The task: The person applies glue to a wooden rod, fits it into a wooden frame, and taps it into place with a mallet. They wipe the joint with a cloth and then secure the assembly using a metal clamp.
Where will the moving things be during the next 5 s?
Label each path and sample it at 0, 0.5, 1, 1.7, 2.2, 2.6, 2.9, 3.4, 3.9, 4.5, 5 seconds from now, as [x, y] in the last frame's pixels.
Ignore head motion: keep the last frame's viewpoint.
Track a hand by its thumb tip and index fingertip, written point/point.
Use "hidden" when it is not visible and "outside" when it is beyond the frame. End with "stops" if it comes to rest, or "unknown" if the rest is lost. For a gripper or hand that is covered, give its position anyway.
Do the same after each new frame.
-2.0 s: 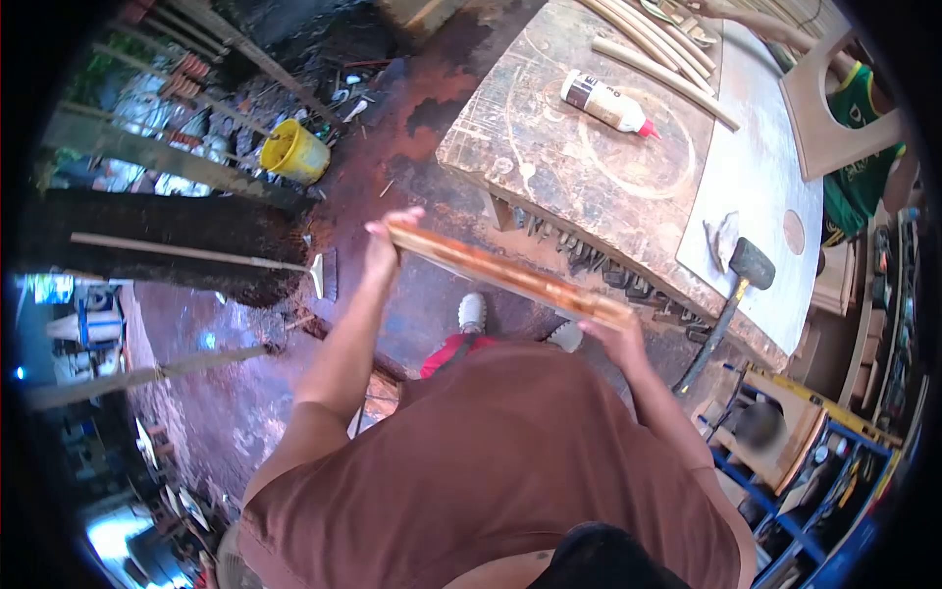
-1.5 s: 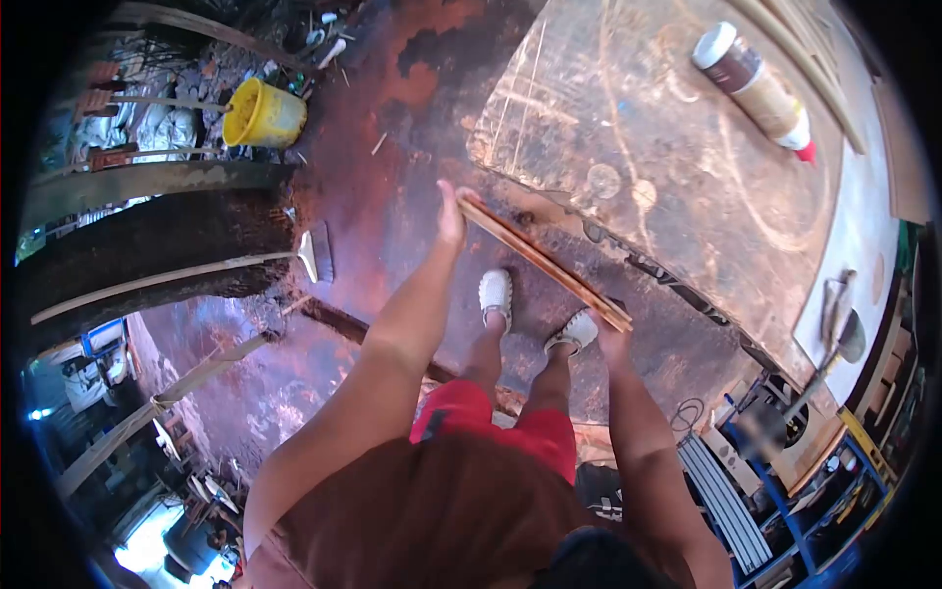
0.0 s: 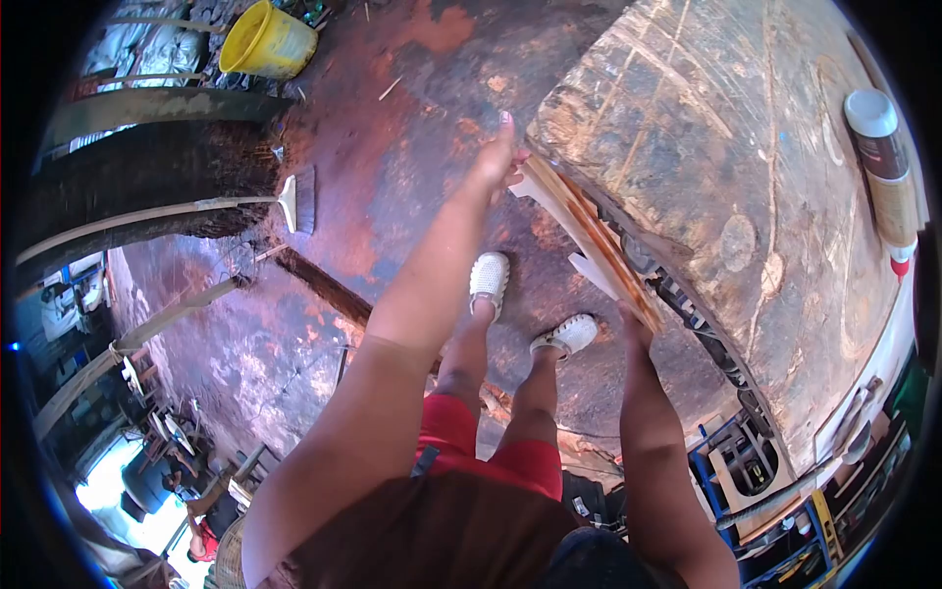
wooden frame panel: [589, 243] [598, 253] [607, 262] stops
grooved wooden rod: hidden hidden hidden hidden hidden hidden hidden hidden [857, 496] [896, 416] [736, 338]
left hand: [506, 112]/[517, 133] [510, 253]/[503, 272] outside/[775, 557] unknown
right hand: [618, 300]/[636, 291] [596, 351]/[610, 333] [686, 454]/[691, 423] [631, 509]/[639, 498] unknown

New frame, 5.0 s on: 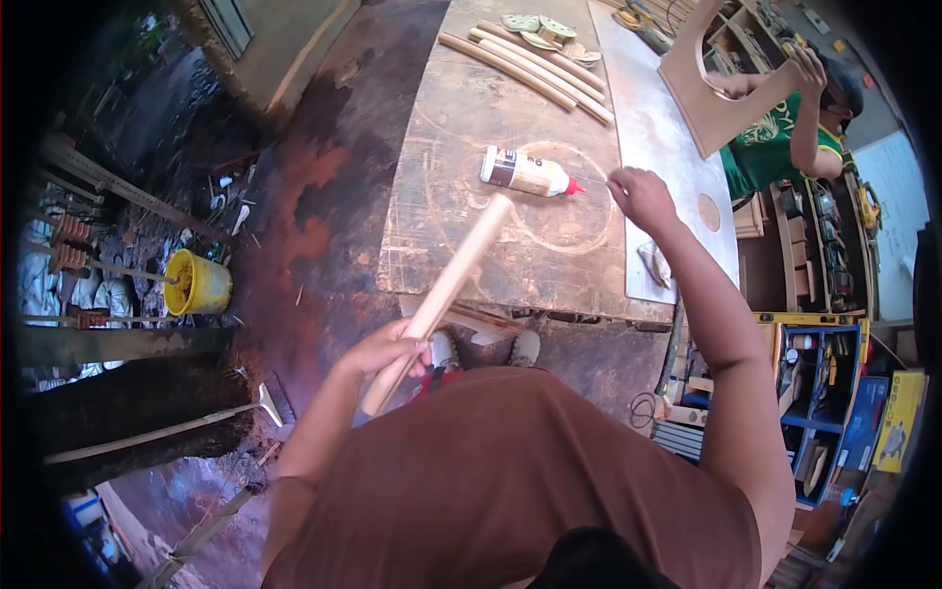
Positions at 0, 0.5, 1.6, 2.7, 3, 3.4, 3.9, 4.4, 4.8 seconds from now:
grooved wooden rod: [442, 297] [402, 264] [536, 243] [479, 252] [474, 256] [476, 257] [484, 254] stops
glue bottle with red cap: [527, 174] [530, 165] [619, 236] [492, 222] [487, 226] [486, 228] [491, 228] [503, 226] [531, 224]
left hand: [427, 346]/[431, 334] [388, 292]/[417, 290] [461, 272]/[457, 233] [437, 273]/[429, 248] stops
right hand: [609, 184]/[614, 181] [514, 168]/[522, 141] [661, 222]/[637, 207] [497, 207]/[503, 194] [489, 213]/[498, 195] [486, 214]/[498, 196] [488, 216]/[503, 197] [501, 214]/[516, 197] [531, 211]/[548, 193]

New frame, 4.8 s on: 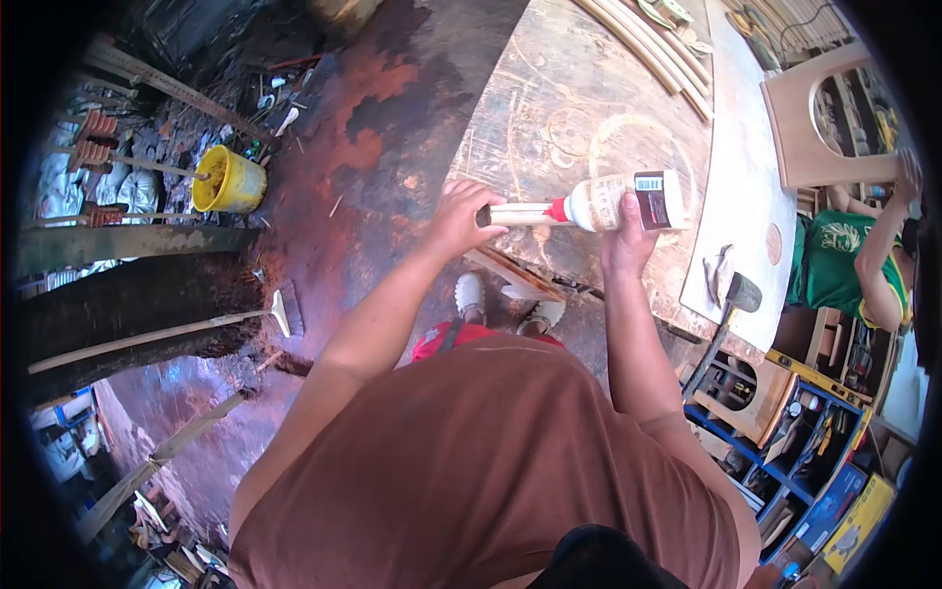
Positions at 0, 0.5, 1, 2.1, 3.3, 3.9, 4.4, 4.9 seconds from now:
grooved wooden rod: [567, 216] [580, 216] [592, 216] [608, 218] [608, 216] [600, 216] stops
glue bottle with red cap: [618, 203] [651, 210] [688, 215] [735, 223] [743, 219] [700, 212] [672, 208] [702, 214]
right hand: [627, 193]/[646, 178] [665, 201]/[681, 190] [701, 206]/[716, 198] [748, 213]/[761, 210] [750, 209]/[766, 204] [713, 202]/[725, 195] [687, 198]/[698, 188] [718, 206]/[730, 199]

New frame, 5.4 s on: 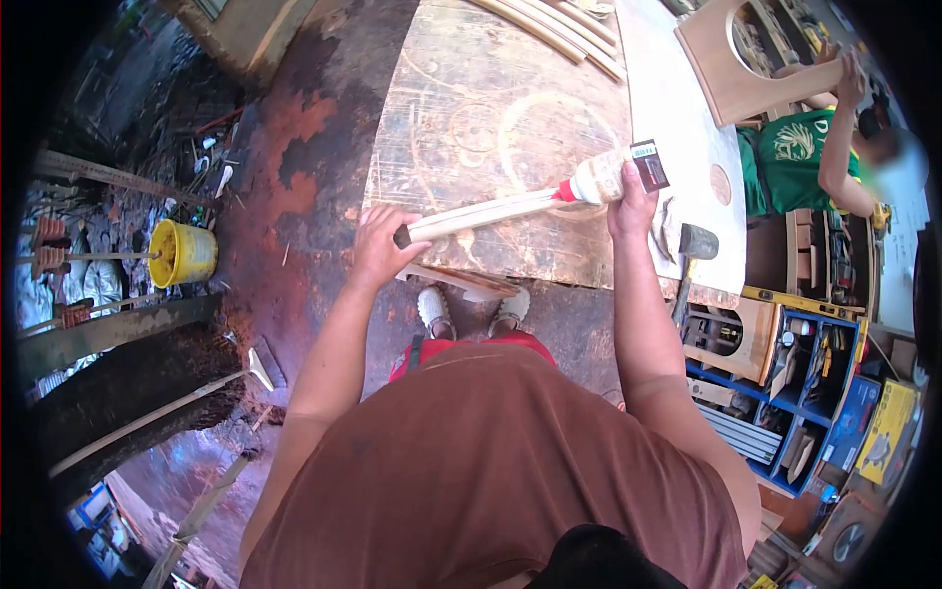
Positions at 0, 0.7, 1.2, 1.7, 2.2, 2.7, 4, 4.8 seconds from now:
grooved wooden rod: [512, 206] [497, 211] [490, 211] [494, 211] [503, 208] [509, 206] [508, 207] [519, 206]
glue bottle with red cap: [614, 175] [569, 176] [549, 180] [563, 179] [594, 180] [623, 182] [510, 104] [538, 103]
right hand: [626, 161]/[638, 150] [580, 165]/[589, 149] [553, 171]/[570, 151] [568, 170]/[584, 151] [608, 169]/[619, 153] [642, 172]/[648, 160] [519, 120]/[498, 73] [613, 209]/[616, 171]

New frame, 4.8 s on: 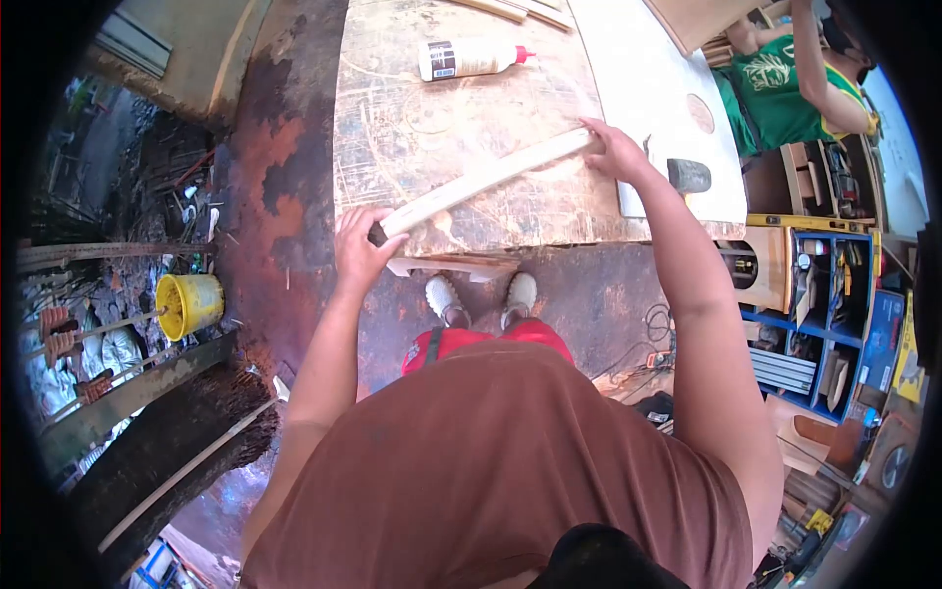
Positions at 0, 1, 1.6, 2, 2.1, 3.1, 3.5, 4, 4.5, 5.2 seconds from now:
wooden frame panel: [452, 267] [452, 267] [452, 267] [452, 267] [452, 267] [436, 292] stops
grooved wooden rod: [489, 177] [468, 297] [453, 285] [442, 284] [444, 277] [426, 277] [425, 279] [429, 276] [427, 280] [434, 282]
left hand: [404, 234]/[389, 212] [381, 298]/[381, 294] [382, 274]/[380, 279] [377, 266]/[377, 270] [364, 254]/[364, 252] [367, 286]/[370, 272] [386, 280]/[369, 274] [385, 277]/[368, 272] [385, 279]/[367, 273] [386, 274]/[377, 267]
right hand: [590, 159]/[583, 119] [540, 296]/[542, 280] [524, 299]/[520, 272] [498, 300]/[490, 279] [496, 303]/[490, 282] [483, 291]/[479, 277] [479, 292]/[471, 274] [487, 291]/[482, 271] stops

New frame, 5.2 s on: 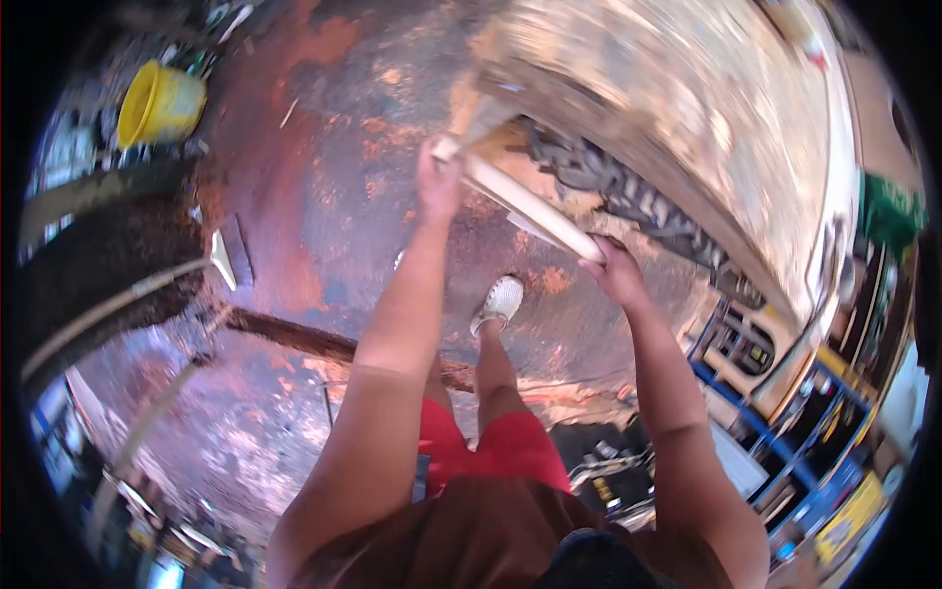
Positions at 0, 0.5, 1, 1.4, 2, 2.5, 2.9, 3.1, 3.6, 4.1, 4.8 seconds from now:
wooden frame panel: [523, 218] [534, 220] [556, 234] [551, 225] [527, 211] [529, 219] [531, 214] [517, 210] [522, 207] hidden hidden
grooved wooden rod: [523, 202] [536, 237] [544, 244] [542, 243] [530, 236] [528, 236] [529, 233] [511, 226] [525, 222] [527, 216] [522, 203]
black rubber mallet: [832, 302] [832, 302] [832, 302] [832, 302] [832, 302] [832, 302] [832, 302] [832, 302] [837, 298] [671, 375] [633, 303]
left hand: [459, 152]/[447, 135] [434, 160]/[439, 146] [444, 163]/[451, 153] [444, 164]/[444, 151] [440, 164]/[438, 150] [432, 162]/[433, 147] [432, 160]/[435, 146] [433, 161]/[433, 144] [446, 153]/[443, 139] stops
right hand: [585, 260]/[592, 231] [600, 288]/[602, 273] [608, 291]/[605, 280] [608, 292]/[600, 284] [602, 288]/[599, 281] [599, 283]/[597, 281] [606, 284]/[600, 280] [613, 294]/[623, 281] [819, 325]/[815, 324] [653, 392]/[651, 389] [621, 330]/[631, 326]

